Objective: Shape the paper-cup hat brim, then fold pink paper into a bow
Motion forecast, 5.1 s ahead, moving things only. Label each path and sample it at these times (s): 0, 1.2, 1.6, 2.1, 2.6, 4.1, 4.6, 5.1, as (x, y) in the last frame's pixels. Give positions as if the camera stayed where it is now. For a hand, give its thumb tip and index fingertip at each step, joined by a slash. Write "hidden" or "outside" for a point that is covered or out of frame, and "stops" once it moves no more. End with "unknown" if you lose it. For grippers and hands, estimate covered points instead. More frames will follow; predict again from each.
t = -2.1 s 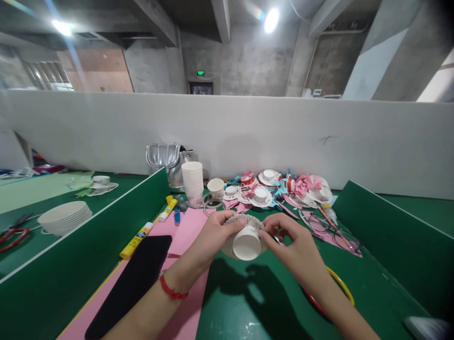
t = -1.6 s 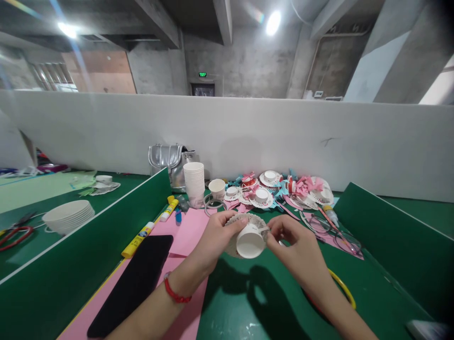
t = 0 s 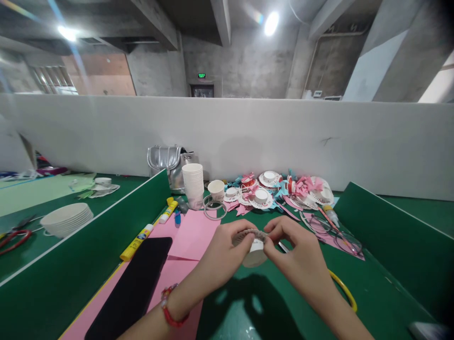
white paper-cup hat with fringed brim: (253, 248) (252, 257) (253, 264) (251, 260) (254, 262) (260, 268) (257, 262) (260, 265)
left hand: (254, 236)/(264, 241) (255, 235)/(261, 241) (257, 233)/(258, 236) (255, 231)/(255, 234) (259, 235)/(262, 237) (257, 239)/(253, 255) (256, 234)/(256, 248) (258, 234)/(259, 244)
right hand: (270, 240)/(276, 247) (263, 238)/(263, 246) (266, 236)/(264, 238) (267, 238)/(266, 244) (265, 241)/(268, 247) (266, 238)/(263, 247) (264, 233)/(260, 238) (266, 231)/(262, 240)

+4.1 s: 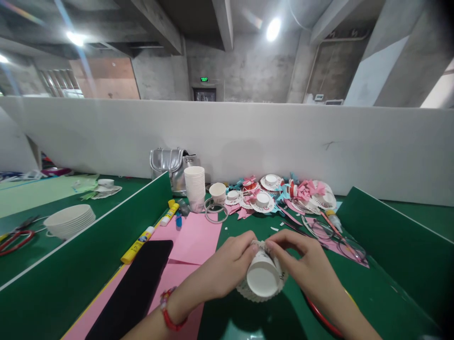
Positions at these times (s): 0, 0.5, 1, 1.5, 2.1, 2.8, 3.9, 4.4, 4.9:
white paper-cup hat with fringed brim: (262, 274) (259, 268) (262, 270) (266, 269) (265, 257) (258, 269) (255, 261) (248, 260) (252, 251)
small pink paper sheet: (195, 239) (195, 239) (195, 239) (195, 239) (195, 239) (195, 239) (197, 240) (194, 236) (238, 243)
scissors with red and yellow handles: (315, 296) (315, 296) (315, 296) (315, 296) (315, 296) (315, 296) (310, 270) (299, 258) (299, 258)
left hand: (260, 243)/(255, 260) (258, 239)/(258, 253) (260, 239)/(261, 249) (260, 246)/(260, 249) (250, 247)/(253, 254) (245, 262)/(246, 239) (191, 239)/(192, 223) (188, 225)/(190, 224) (222, 222)/(223, 223)
right hand: (269, 243)/(266, 252) (267, 238)/(262, 243) (268, 236)/(264, 245) (269, 240)/(268, 250) (266, 247)/(262, 239) (270, 254)/(270, 240) (294, 270)/(287, 253) (260, 263)/(243, 248) (267, 244)/(262, 230)

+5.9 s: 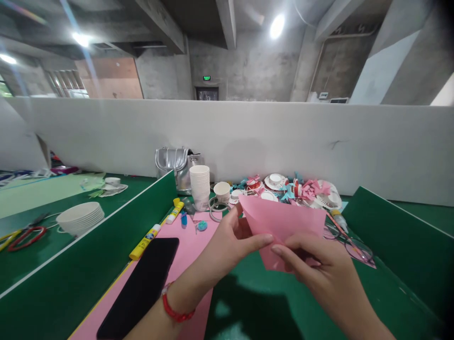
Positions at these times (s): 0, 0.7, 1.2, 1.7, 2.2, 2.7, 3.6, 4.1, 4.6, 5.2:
small pink paper sheet: (282, 230) (293, 259) (280, 218) (272, 224) (274, 229) (280, 242) (287, 264) (292, 264) (291, 265) (295, 270)
left hand: (276, 238)/(267, 211) (280, 250)/(277, 236) (243, 204)/(262, 218) (251, 218)/(249, 226) (266, 226)/(267, 213) (268, 229)/(263, 219) (256, 229)/(257, 235) (258, 228)/(257, 233) (250, 213)/(255, 216) (257, 221)/(256, 223)
right hand: (275, 249)/(281, 267) (292, 229)/(289, 215) (304, 241)/(300, 244) (254, 260)/(242, 256) (283, 235)/(291, 253) (291, 230)/(292, 230) (288, 250)/(287, 256) (298, 256)/(297, 262) (295, 254)/(293, 262) (295, 255)/(296, 264)

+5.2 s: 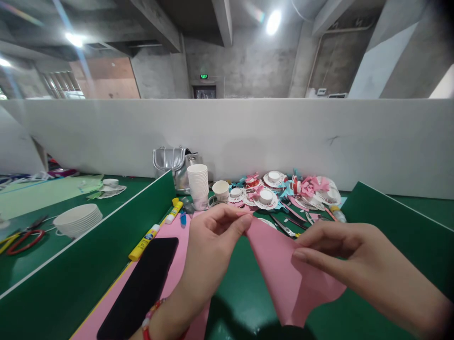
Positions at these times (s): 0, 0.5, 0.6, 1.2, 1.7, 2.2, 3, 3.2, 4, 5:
small pink paper sheet: (291, 267) (284, 264) (284, 261) (262, 271) (257, 254) (260, 260) (267, 299) (267, 300) (270, 304) (270, 303)
left hand: (255, 219)/(253, 221) (267, 222)/(263, 234) (260, 217)/(257, 238) (242, 212)/(245, 229) (251, 218)/(252, 229) (249, 230)/(249, 241) (248, 292)/(248, 295) (241, 314)/(244, 314) (264, 318)/(271, 254) (247, 305)/(244, 322)
right hand: (293, 253)/(294, 261) (287, 252)/(287, 260) (288, 249)/(289, 259) (266, 251)/(269, 262) (267, 239)/(274, 249) (267, 245)/(277, 256) (278, 286)/(277, 283) (277, 287)/(277, 285) (279, 295)/(279, 290) (279, 294)/(278, 281)

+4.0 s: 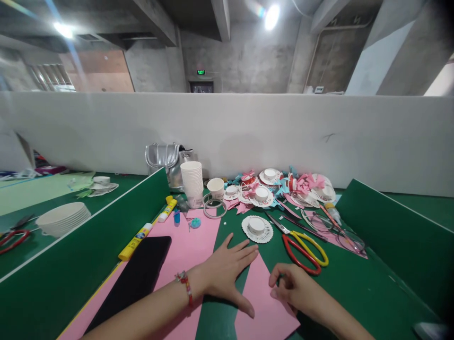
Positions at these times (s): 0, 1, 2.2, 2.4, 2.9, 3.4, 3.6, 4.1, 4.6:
small pink paper sheet: (262, 302) (262, 301) (260, 232) (263, 223) (279, 242) (283, 243) (284, 245) (281, 248) (282, 250)
left hand: (255, 317)/(264, 251) (238, 304)/(235, 321) (252, 208)/(259, 198) (278, 223)/(282, 205) (273, 240)/(278, 246) (271, 242)/(283, 246) (270, 246)/(282, 257) (272, 235)/(272, 255) (272, 233)/(277, 250)
right hand: (271, 292)/(271, 287) (271, 291)/(271, 279) (271, 220)/(260, 218) (277, 220)/(267, 218) (281, 226)/(285, 228) (281, 229)/(288, 226) (280, 228)/(279, 228) stops

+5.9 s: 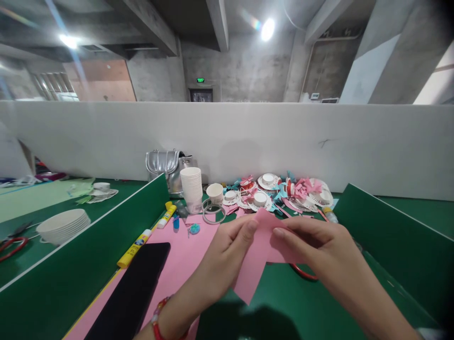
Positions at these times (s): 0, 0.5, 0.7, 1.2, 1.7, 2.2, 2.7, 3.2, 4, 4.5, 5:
small pink paper sheet: (264, 246) (263, 247) (263, 249) (266, 269) (267, 270) (268, 270) (268, 251) (264, 238) (286, 254) (286, 247) (264, 235)
left hand: (257, 220)/(255, 248) (261, 222)/(261, 242) (263, 222)/(262, 241) (264, 228)/(263, 260) (266, 230)/(283, 238) (266, 232)/(282, 247) (273, 237)/(280, 247) (259, 226)/(265, 241) (273, 244)/(269, 262) (269, 238)/(264, 266) (250, 220)/(247, 230)
right hand: (277, 230)/(273, 242) (279, 229)/(273, 237) (280, 230)/(273, 238) (280, 242)/(274, 254) (283, 246)/(277, 257) (284, 248)/(272, 253) (284, 238)/(276, 241) (280, 234)/(279, 231) (282, 231)/(285, 236) (292, 218)/(301, 218) (288, 224)/(282, 215)

